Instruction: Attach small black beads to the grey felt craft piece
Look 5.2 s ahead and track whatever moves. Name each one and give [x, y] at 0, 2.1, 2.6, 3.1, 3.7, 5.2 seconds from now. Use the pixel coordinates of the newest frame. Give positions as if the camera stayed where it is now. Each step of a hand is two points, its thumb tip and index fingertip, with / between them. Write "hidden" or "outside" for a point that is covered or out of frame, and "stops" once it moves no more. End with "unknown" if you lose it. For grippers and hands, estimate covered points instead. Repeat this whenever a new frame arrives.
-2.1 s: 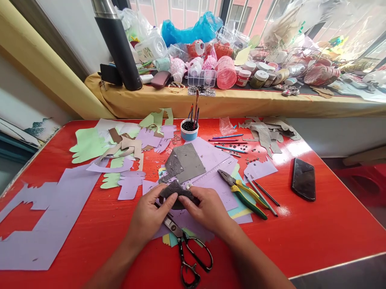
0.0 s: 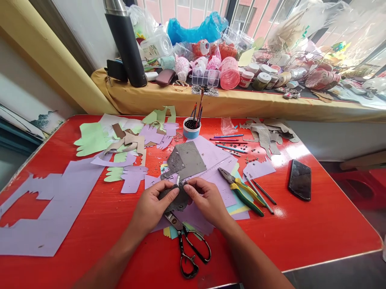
small dark grey felt piece: [177, 197] hidden hidden [168, 195] [175, 195] [177, 196]
right hand: [184, 187]/[183, 192] [234, 152]/[235, 156] [187, 184]/[188, 181] [179, 184]/[181, 181] [184, 182]/[182, 183] [183, 183]/[184, 184]

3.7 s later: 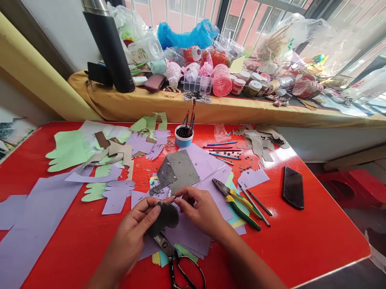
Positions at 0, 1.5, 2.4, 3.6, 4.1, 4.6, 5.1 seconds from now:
small dark grey felt piece: [165, 218] [168, 218] [169, 223] [166, 224] [168, 228] stops
left hand: [163, 203]/[162, 207] [164, 206]/[165, 209] [169, 213]/[168, 216] [169, 210]/[169, 212] [171, 215]/[171, 214] [172, 215]/[169, 215] [170, 214]/[169, 217]
right hand: [175, 199]/[173, 200] [175, 201]/[176, 202] [172, 207]/[173, 210] [170, 210]/[171, 210] [173, 212]/[173, 217] [175, 211]/[175, 217] [172, 212]/[172, 216]

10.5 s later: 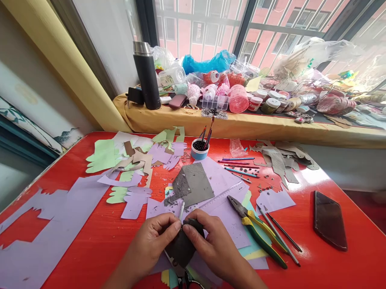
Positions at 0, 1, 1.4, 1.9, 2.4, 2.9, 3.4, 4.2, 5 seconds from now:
left hand: [183, 220]/[179, 237] [183, 223]/[182, 225] [182, 225]/[179, 229] [181, 223]/[180, 230] [183, 224]/[181, 226] [179, 221]/[176, 225] [177, 223]/[178, 228] [179, 224]/[177, 228] [183, 224]/[182, 224]
right hand: [184, 227]/[184, 235] [187, 224]/[188, 229] [186, 223]/[186, 226] [187, 218]/[188, 225] [188, 218]/[190, 223] [184, 223]/[185, 227] [185, 226]/[182, 229] [183, 228]/[179, 231] [187, 222]/[182, 228]

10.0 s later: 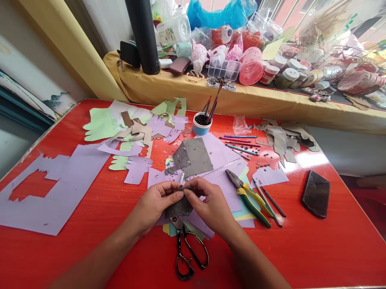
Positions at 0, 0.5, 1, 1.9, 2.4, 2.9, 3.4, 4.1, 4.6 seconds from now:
left hand: [186, 192]/[184, 190] [187, 192]/[185, 190] [185, 191]/[183, 194] [184, 192]/[183, 193] [186, 193]/[185, 193] [186, 191]/[183, 193] [188, 192]/[183, 193] [185, 195]/[183, 197] [186, 194]/[185, 199]

